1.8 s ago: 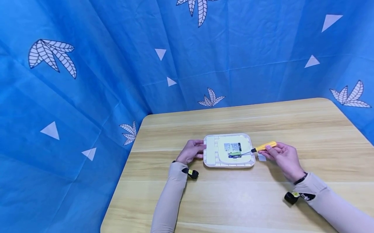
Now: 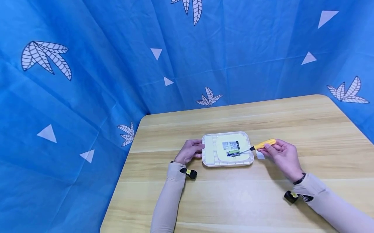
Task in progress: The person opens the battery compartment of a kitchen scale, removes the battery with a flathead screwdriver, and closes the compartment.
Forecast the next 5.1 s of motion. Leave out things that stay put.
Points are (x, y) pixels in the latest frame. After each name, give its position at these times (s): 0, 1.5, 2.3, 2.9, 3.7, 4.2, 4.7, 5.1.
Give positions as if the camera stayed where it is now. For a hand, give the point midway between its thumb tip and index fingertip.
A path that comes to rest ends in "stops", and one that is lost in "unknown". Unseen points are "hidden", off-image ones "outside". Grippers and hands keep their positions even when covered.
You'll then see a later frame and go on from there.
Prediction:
yellow-handled flathead screwdriver: (258, 146) (258, 147) (254, 147) (267, 140) (285, 129) (289, 128) (290, 130) (287, 136)
right hand: (262, 145) (262, 146) (259, 146) (273, 140) (289, 132) (291, 132) (290, 134) (289, 139)

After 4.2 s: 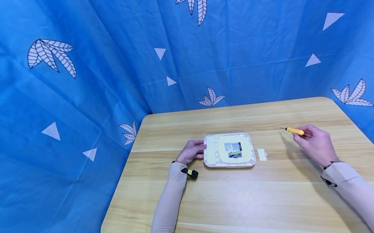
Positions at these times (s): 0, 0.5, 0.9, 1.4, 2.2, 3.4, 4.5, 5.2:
yellow-handled flathead screwdriver: (292, 130) (291, 130) (287, 136) (283, 139) (282, 141) stops
right hand: (294, 134) (293, 136) (292, 141) (286, 143) (283, 148) (283, 149) (252, 146) (242, 153)

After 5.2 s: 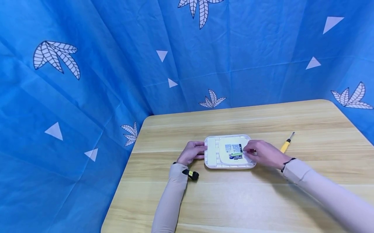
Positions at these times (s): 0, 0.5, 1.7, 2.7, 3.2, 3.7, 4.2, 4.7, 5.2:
green battery: (236, 155) (236, 155) (235, 155) (249, 143) (262, 133) (271, 133) (275, 135) stops
right hand: (243, 155) (241, 155) (239, 156) (253, 144) (265, 136) (275, 135) (278, 140) (278, 142) (269, 139)

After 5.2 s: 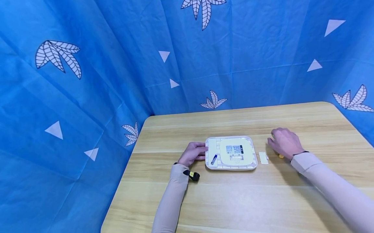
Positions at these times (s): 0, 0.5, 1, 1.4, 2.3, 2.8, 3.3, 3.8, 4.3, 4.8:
dark blue battery: (214, 159) (214, 159) (214, 159) (214, 159) (215, 156) (226, 146) (251, 135) (263, 135) (267, 140) (269, 141)
right hand: (270, 140) (240, 146) (222, 154) (216, 158) (217, 157) (228, 148) (253, 138) (265, 140) (270, 145) (273, 147)

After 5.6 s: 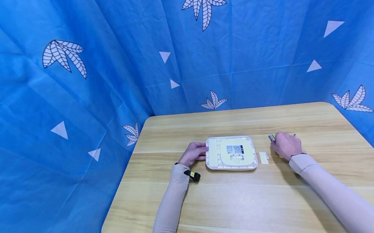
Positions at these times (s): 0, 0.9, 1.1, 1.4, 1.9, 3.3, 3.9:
right hand: (275, 145) (275, 144) (276, 144) (276, 145) (271, 145) (262, 159) (263, 159)

